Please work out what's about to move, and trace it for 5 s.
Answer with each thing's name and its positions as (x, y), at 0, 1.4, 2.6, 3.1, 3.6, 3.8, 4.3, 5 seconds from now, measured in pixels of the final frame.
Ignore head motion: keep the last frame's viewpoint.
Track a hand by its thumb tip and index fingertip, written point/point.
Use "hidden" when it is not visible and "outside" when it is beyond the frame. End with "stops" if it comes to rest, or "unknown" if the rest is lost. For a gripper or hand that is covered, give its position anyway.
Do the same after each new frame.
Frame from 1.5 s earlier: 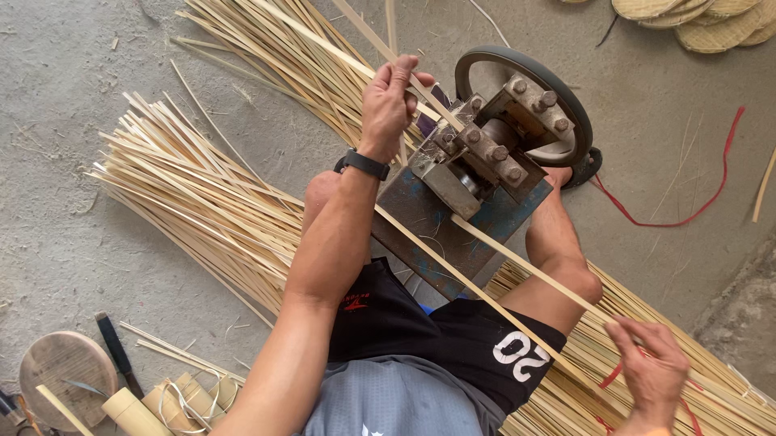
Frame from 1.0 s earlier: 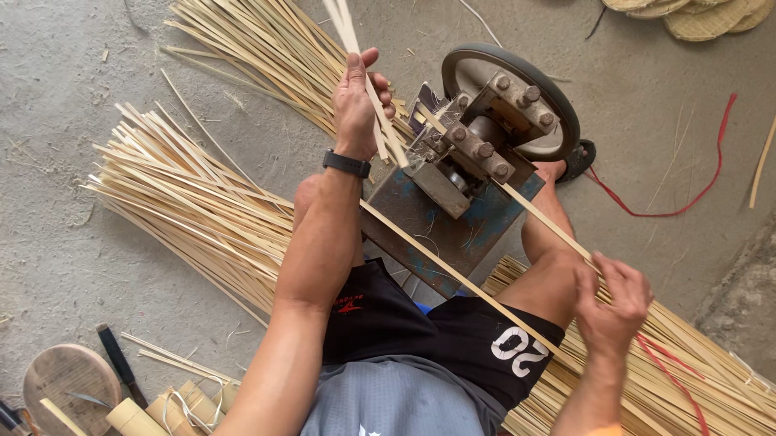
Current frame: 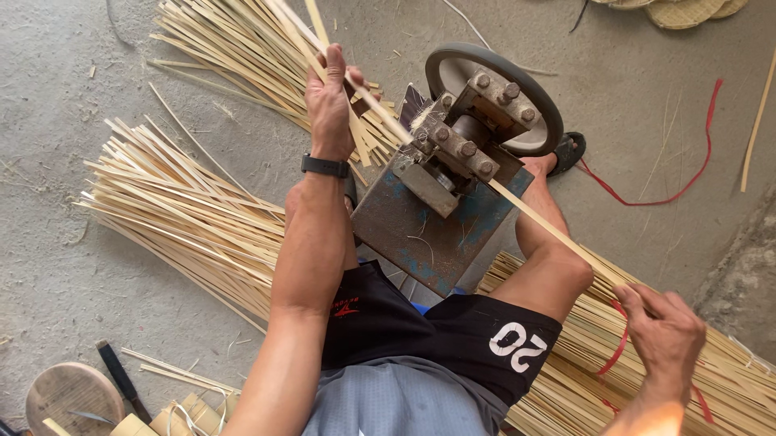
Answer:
large bundle of bamboo strips: (570, 412) (570, 412) (570, 412) (620, 368) (621, 430) outside (639, 356) (566, 322)
red plastic tie ribbon: (610, 407) (610, 407) (610, 407) (604, 347) (601, 403) outside outside (637, 369)
handful of split bamboo strips: (330, 67) (137, 129) hidden hidden hidden hidden hidden hidden
left hand: (329, 53)/(344, 56) (162, 133)/(184, 143) (526, 317)/(533, 305) (495, 311)/(497, 301) (490, 295)/(496, 288) (514, 329)/(525, 316) (524, 393)/(549, 365) (500, 305)/(495, 302)
right hand: (619, 292)/(632, 292) (452, 286)/(454, 280) (583, 329)/(616, 370) (570, 348)/(574, 387) (563, 406)/(564, 418) outside outside (567, 327)/(613, 284)

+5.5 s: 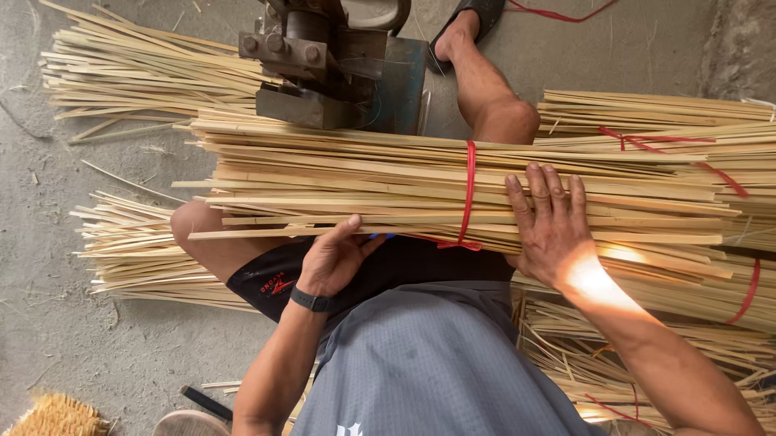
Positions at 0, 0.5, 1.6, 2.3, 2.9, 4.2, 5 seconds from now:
large bundle of bamboo strips: (467, 194) (472, 205) (483, 192) (479, 187) (514, 192) (503, 184) (503, 184)
red plastic tie ribbon: (468, 206) (477, 214) (499, 182) (533, 68) outside stops
thin bamboo strip: hidden hidden hidden hidden hidden (540, 90) (300, 46)
left hand: (354, 220)/(363, 208) (331, 214)/(350, 206) (455, 206)/(423, 138) (458, 206)/(425, 144) (467, 215)/(445, 151) (288, 117)/(286, 116) (258, 30)/(266, 24)
right hand: (505, 259)/(513, 177) (541, 258)/(514, 166) (505, 146)/(504, 151) unknown

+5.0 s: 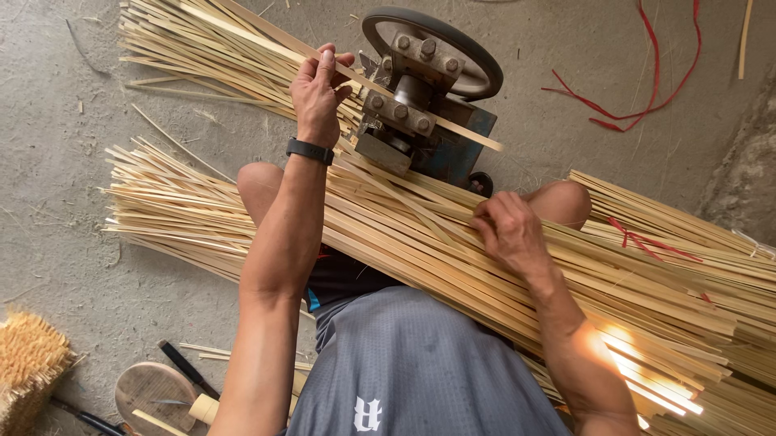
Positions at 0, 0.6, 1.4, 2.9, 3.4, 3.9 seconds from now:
handful of split bamboo strips: hidden (288, 70) (314, 74) (291, 77) (279, 67) (296, 69)
thin bamboo strip: hidden (570, 187) (391, 99) hidden hidden hidden
thin bamboo strip: hidden hidden hidden (577, 199) (437, 138) hidden
left hand: (323, 53)/(332, 48) (275, 54)/(291, 49) (316, 50)/(331, 53) (310, 72)/(318, 82) (290, 44)/(306, 47) (306, 50)/(320, 59)
right hand: (478, 218)/(485, 214) (573, 199)/(582, 188) (461, 242)/(469, 234) (594, 216)/(605, 211) (441, 246)/(452, 236) (442, 298)/(462, 245)

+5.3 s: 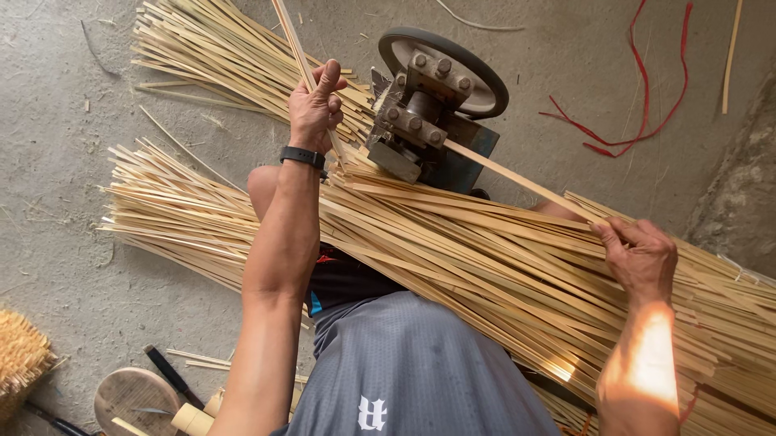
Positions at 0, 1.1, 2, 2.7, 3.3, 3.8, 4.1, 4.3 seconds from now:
handful of split bamboo strips: (308, 79) (288, 76) (311, 72) (304, 73) (308, 78) (308, 74) (287, 73) (273, 76)
thin bamboo strip: hidden (511, 223) (525, 183) hidden hidden hidden hidden hidden
thin bamboo strip: hidden hidden hidden (571, 217) (484, 162) (330, 75) hidden hidden
thin bamboo strip: hidden hidden hidden hidden hidden (413, 191) (485, 211) (568, 234)
left hand: (330, 66)/(333, 69) (288, 49)/(302, 53) (335, 66)/(334, 67) (307, 51)/(317, 60) (324, 61)/(326, 67) (319, 54)/(323, 59) (288, 48)/(300, 54) (266, 53)/(281, 56)
right hand: (594, 226)/(605, 223) (488, 218)/(498, 217) (518, 197)/(529, 187) (558, 217)/(561, 210) (468, 207)/(479, 191) (529, 244)/(544, 237) unknown

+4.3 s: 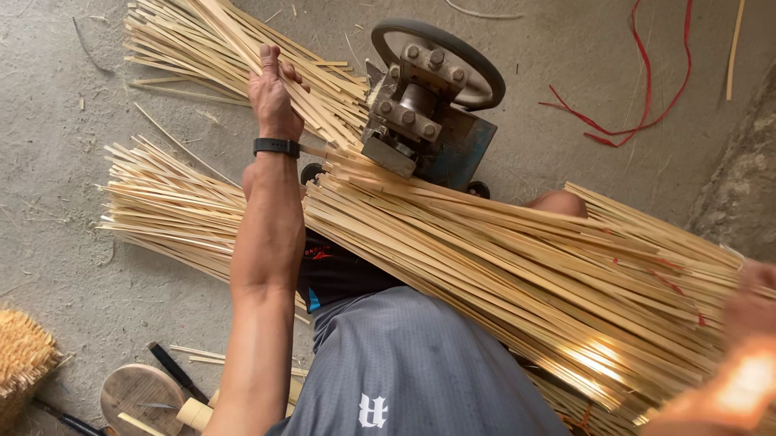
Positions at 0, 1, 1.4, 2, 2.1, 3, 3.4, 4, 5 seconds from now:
handful of split bamboo strips: (269, 70) (287, 70) (307, 72) (290, 66) (282, 61) (301, 68) (274, 72) (314, 69) (310, 71)
thin bamboo strip: (570, 228) (571, 196) (455, 135) hidden hidden hidden hidden hidden hidden
thin bamboo strip: hidden (536, 204) (535, 199) (591, 211) (560, 194) hidden hidden hidden hidden
thin bamboo strip: hidden hidden hidden hidden hidden (584, 200) (530, 175) (340, 67) hidden
thin bamboo strip: hidden hidden hidden hidden hidden hidden hidden (541, 215) (378, 95)
left hand: (261, 47)/(277, 49) (297, 52)/(303, 59) (317, 48)/(323, 55) (278, 33)/(297, 37) (268, 33)/(287, 35) (307, 44)/(314, 51) (266, 41)/(283, 48) (327, 47)/(331, 46) (322, 45)/(326, 47)
right hand: (689, 265)/(700, 268) (567, 201)/(577, 194) (497, 196)/(501, 189) (597, 212)/(604, 213) (576, 203)/(583, 202) (575, 206)/(579, 198) (512, 185)/(514, 173) (539, 213)/(537, 213) (507, 207)/(511, 206)

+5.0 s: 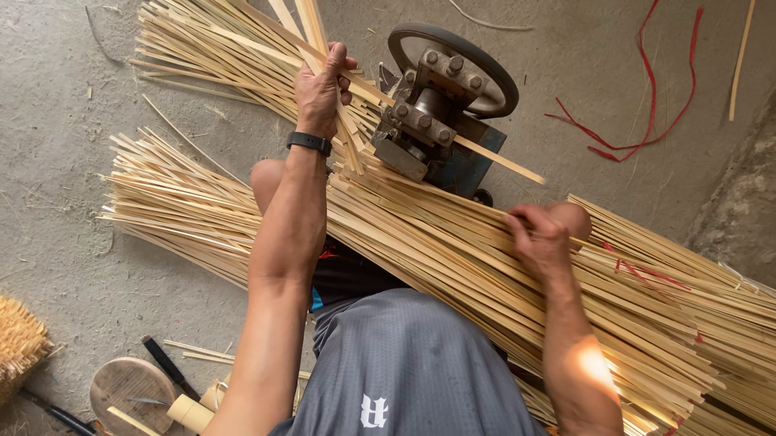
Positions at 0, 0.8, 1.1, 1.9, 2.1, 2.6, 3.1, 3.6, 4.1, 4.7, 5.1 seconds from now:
handful of split bamboo strips: (323, 73) (305, 72) (324, 72) (298, 68) (320, 73) (323, 75) (273, 78) (318, 79) (321, 72) (283, 69) (318, 71)
thin bamboo strip: (527, 223) (493, 164) (382, 99) hidden hidden hidden hidden hidden hidden hidden hidden
thin bamboo strip: hidden hidden (536, 228) (543, 194) (469, 151) (315, 75) hidden hidden hidden hidden hidden
thin bamboo strip: hidden hidden hidden hidden hidden (526, 227) (580, 235) (525, 183) (359, 84) hidden hidden
thin bamboo strip: hidden hidden hidden hidden hidden hidden hidden hidden (555, 220) (519, 181) (372, 88)
left hand: (337, 48)/(340, 50) (316, 51)/(317, 52) (340, 51)/(339, 49) (308, 49)/(309, 54) (338, 56)/(336, 51) (334, 53)/(336, 52) (269, 52)/(281, 67) (338, 65)/(332, 58) (334, 51)/(335, 49) (281, 45)/(288, 54) (330, 49)/(332, 47)
right hand: (509, 216)/(513, 215) (483, 208)/(490, 197) (511, 219)/(511, 216) (516, 193)/(522, 185) (481, 211)/(485, 201) (519, 227)/(525, 226) (585, 234)/(587, 231) (529, 199)/(533, 190) (543, 218)/(545, 215) (494, 202)/(497, 197) (519, 221)/(517, 219)

